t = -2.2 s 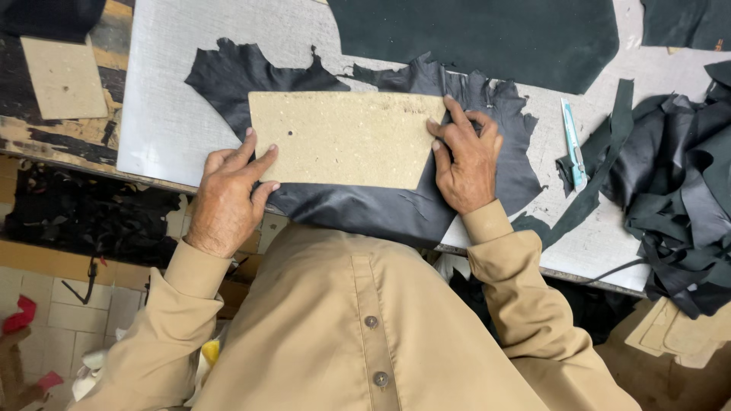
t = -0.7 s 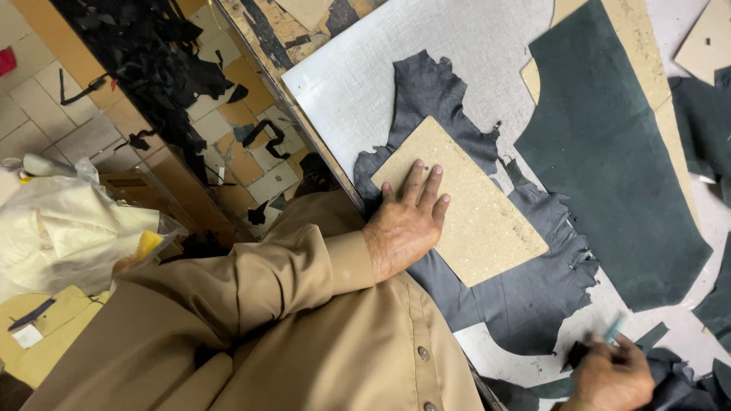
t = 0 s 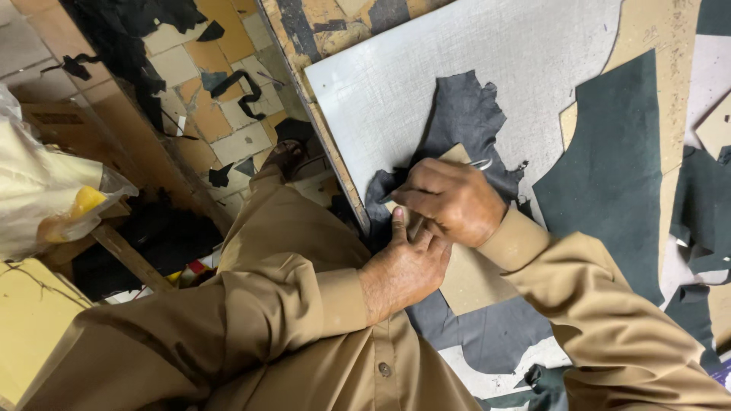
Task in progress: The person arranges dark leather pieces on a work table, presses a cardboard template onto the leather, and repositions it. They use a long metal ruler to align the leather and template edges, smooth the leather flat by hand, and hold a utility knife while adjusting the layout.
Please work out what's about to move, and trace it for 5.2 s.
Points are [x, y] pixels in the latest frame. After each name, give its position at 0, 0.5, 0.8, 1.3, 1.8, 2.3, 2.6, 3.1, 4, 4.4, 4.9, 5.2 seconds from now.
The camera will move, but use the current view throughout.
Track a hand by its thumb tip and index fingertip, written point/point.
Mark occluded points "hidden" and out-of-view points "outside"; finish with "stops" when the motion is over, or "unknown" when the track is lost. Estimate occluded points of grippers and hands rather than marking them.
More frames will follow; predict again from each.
tapered cardboard template: [466, 249] [464, 230] [461, 225] [475, 238] [472, 240] [471, 233] [474, 244] [476, 250] [484, 248] [511, 205] [560, 99] [560, 99]
light blue utility knife: [445, 179] [582, 154] [509, 157] [556, 297] [510, 308] [439, 334] [472, 384] [426, 261] [464, 325] [490, 349] [525, 301] [533, 320]
smooth black leather panel: hidden hidden hidden hidden hidden hidden hidden hidden hidden [463, 244] [467, 239] [477, 250]
left hand: [428, 266]/[432, 234] [432, 259]/[447, 225] [426, 258]/[422, 236] [435, 274]/[455, 226] [445, 265]/[506, 261] [442, 253]/[508, 259] [451, 202]/[476, 228] [422, 196]/[471, 223] [416, 193]/[468, 225] [475, 138]/[479, 135] [444, 186]/[482, 161] [462, 203]/[479, 188]
right hand: [408, 208]/[400, 197] [536, 145]/[523, 128] [476, 159]/[477, 155] [529, 278]/[533, 271] [509, 294]/[527, 294] [441, 320]/[457, 316] [459, 370]/[475, 352] [398, 242]/[407, 210] [441, 315]/[451, 287] [480, 349]/[491, 337] [500, 285]/[518, 285] [515, 292]/[530, 300]

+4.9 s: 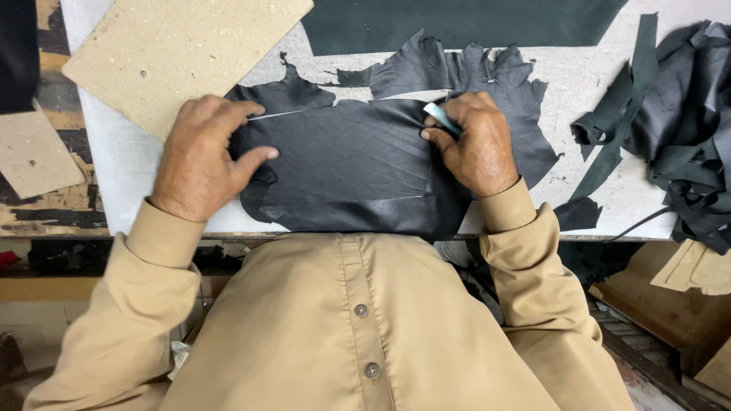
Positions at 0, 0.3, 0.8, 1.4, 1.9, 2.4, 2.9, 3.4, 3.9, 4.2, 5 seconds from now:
tapered cardboard template: [186, 48] [186, 48] [186, 48] [186, 48] [186, 48] [186, 48] [186, 48] [186, 48] [186, 48] [186, 48] [193, 31]
light blue utility knife: [448, 122] [457, 135] [450, 143] [416, 177] [421, 200] [421, 210] [408, 85] [453, 107] [452, 126] stops
smooth black leather panel: [343, 152] [344, 157] [322, 146] [340, 157] [353, 159] [347, 159] [313, 158] [318, 139] [297, 142] [302, 140] [298, 167]
left hand: [269, 157]/[252, 113] [279, 158]/[263, 139] [241, 147]/[244, 155] [420, 75]/[424, 5] [422, 65]/[419, 1] [426, 57]/outside [263, 183]/[226, 159] [245, 130]/[228, 112] [220, 119]/[202, 94] [168, 102]/[123, 73] [176, 83]/[78, 35]
right hand: [423, 134]/[430, 117] [425, 132]/[437, 123] [425, 111]/[421, 95] [380, 165]/[384, 179] [389, 189]/[394, 205] [386, 205]/[391, 219] [372, 104]/[388, 57] [419, 114]/[432, 76] [338, 191]/[318, 110] [316, 237]/[274, 168] [302, 258]/[265, 254]

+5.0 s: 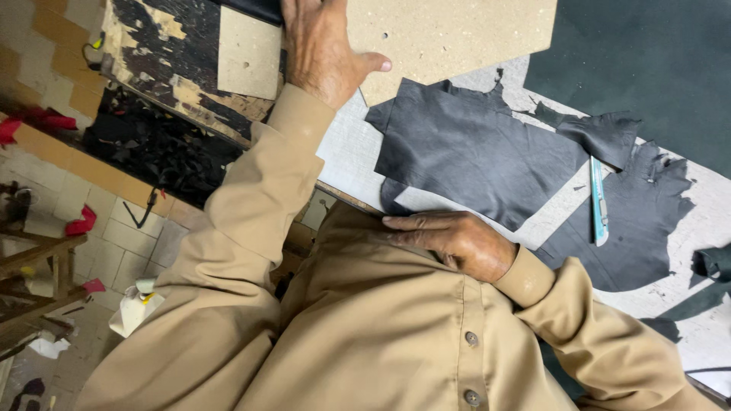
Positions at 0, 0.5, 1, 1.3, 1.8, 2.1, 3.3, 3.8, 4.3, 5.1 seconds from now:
tapered cardboard template: [440, 25] [468, 33] [484, 140] [485, 149] [483, 148] [484, 147] [478, 151] stops
light blue utility knife: [598, 201] [598, 201] [598, 201] [598, 201] [598, 201] [598, 201] [598, 230] [523, 235] [552, 253] [536, 239]
left hand: [383, 57]/outside outside [436, 102]/[440, 78] [432, 110]/[442, 74] [474, 222]/[525, 142] [483, 223]/[526, 142] [491, 207]/[528, 155] stops
right hand: [425, 254]/[394, 234] [501, 254]/[508, 234] [535, 225]/[557, 204] [521, 228]/[536, 214] [520, 227]/[531, 217] [520, 227]/[530, 218] [588, 233]/[595, 216] [500, 232]/[489, 206] [538, 259]/[527, 225] [518, 238]/[504, 214]

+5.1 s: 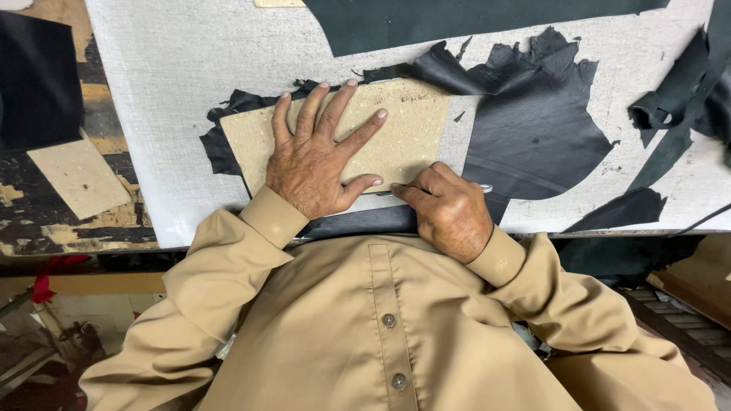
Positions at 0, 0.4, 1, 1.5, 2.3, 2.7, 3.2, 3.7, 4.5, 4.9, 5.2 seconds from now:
tapered cardboard template: [335, 139] [335, 137] [280, 118] [179, 85] [158, 67] stops
light blue utility knife: [445, 188] [495, 185] [533, 148] stops
smooth black leather panel: [218, 148] [218, 148] [218, 148] [218, 148] [326, 118] [330, 115] [392, 133] [393, 130] [376, 197] stops
dark green suede panel: hidden hidden hidden hidden hidden outside outside outside [492, 121] [426, 139] [410, 139]
thin black leather sliver: hidden [379, 196] [379, 196] [379, 196] hidden hidden hidden hidden [307, 191] hidden hidden
left hand: [381, 184]/[385, 116] [383, 184]/[385, 117] [290, 74]/[298, 47] [201, 1]/outside [347, 178]/[352, 156] [362, 165]/[359, 153] [376, 174]/[378, 146] [377, 171]/[370, 139] [367, 165]/[381, 145] [360, 157]/[350, 136] [337, 131]/[323, 111]
right hand: [424, 200]/[394, 187] [472, 196]/[443, 176] [431, 156]/[424, 105] [410, 104]/[414, 74] [447, 192]/[435, 170] [385, 127]/[410, 81] [481, 135]/[506, 76] outside [546, 185]/[555, 135] [491, 203]/[482, 180] [478, 115]/[523, 63]

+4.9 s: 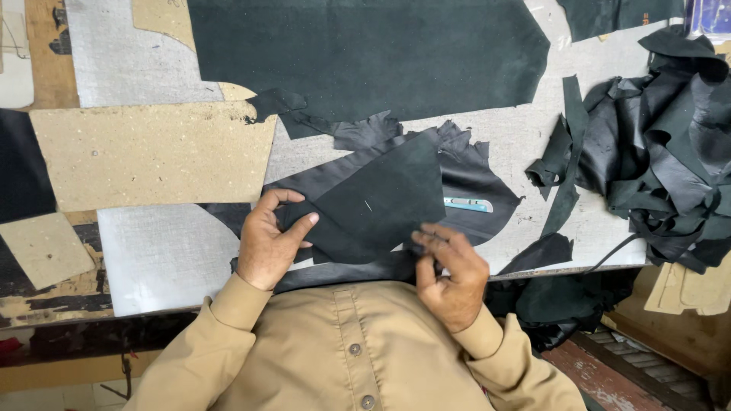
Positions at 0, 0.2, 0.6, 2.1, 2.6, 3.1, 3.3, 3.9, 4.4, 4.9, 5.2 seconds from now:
smooth black leather panel: [308, 188] [308, 188] [362, 154] [303, 211] hidden hidden hidden hidden hidden hidden hidden
dark green suede panel: [371, 200] [357, 201] [367, 195] [303, 213] [306, 210] [306, 208] [306, 209] [303, 208] stops
left hand: [316, 217]/[306, 200] [296, 196]/[283, 180] [267, 189]/[268, 186] [228, 270]/[243, 247] [253, 268]/[250, 251] [388, 232]/[383, 173] [387, 236]/[379, 172] [387, 235]/[373, 169] [384, 235]/[367, 169] stops
right hand: [428, 250]/[418, 231] [410, 180]/[435, 142] [412, 158]/[438, 117] [403, 244]/[388, 236] [396, 241]/[392, 231] [398, 242]/[392, 233] [399, 243]/[393, 234] [405, 241]/[408, 237] [439, 228]/[442, 228] [410, 228]/[405, 222] [407, 232]/[406, 224]

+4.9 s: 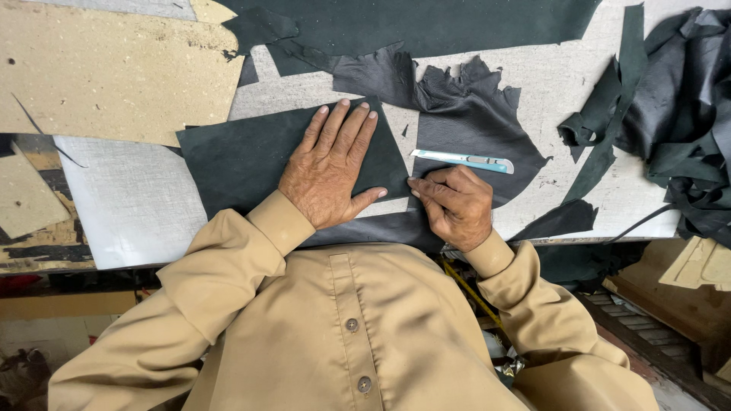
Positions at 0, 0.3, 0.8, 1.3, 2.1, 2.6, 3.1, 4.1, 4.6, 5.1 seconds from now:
light blue utility knife: [463, 160] [463, 160] [463, 160] [463, 160] [463, 160] [463, 160] [463, 160] [458, 158] [464, 180] [498, 164]
ragged black leather hide: [471, 139] [471, 139] [471, 139] [471, 139] [471, 139] [471, 139] [471, 139] [471, 139] [471, 154] [465, 159]
dark green suede panel: [294, 158] [293, 158] [299, 161] [314, 163] [320, 163] outside outside hidden hidden hidden
left hand: [386, 192]/[369, 115] [386, 192]/[369, 114] [387, 194]/[372, 115] [389, 194]/[372, 114] [215, 156]/[196, 148] outside [82, 55]/outside [225, 198]/[213, 144] [280, 251]/[269, 241] [279, 240]/[266, 221]
right hand: [416, 189]/[411, 182] [414, 193]/[412, 184] [417, 193]/[416, 187] [414, 192]/[413, 186] [418, 195]/[418, 183] [422, 184]/[421, 168] [424, 187]/[425, 172] [458, 156]/[475, 122] [457, 194]/[461, 174] [500, 175]/[515, 154]

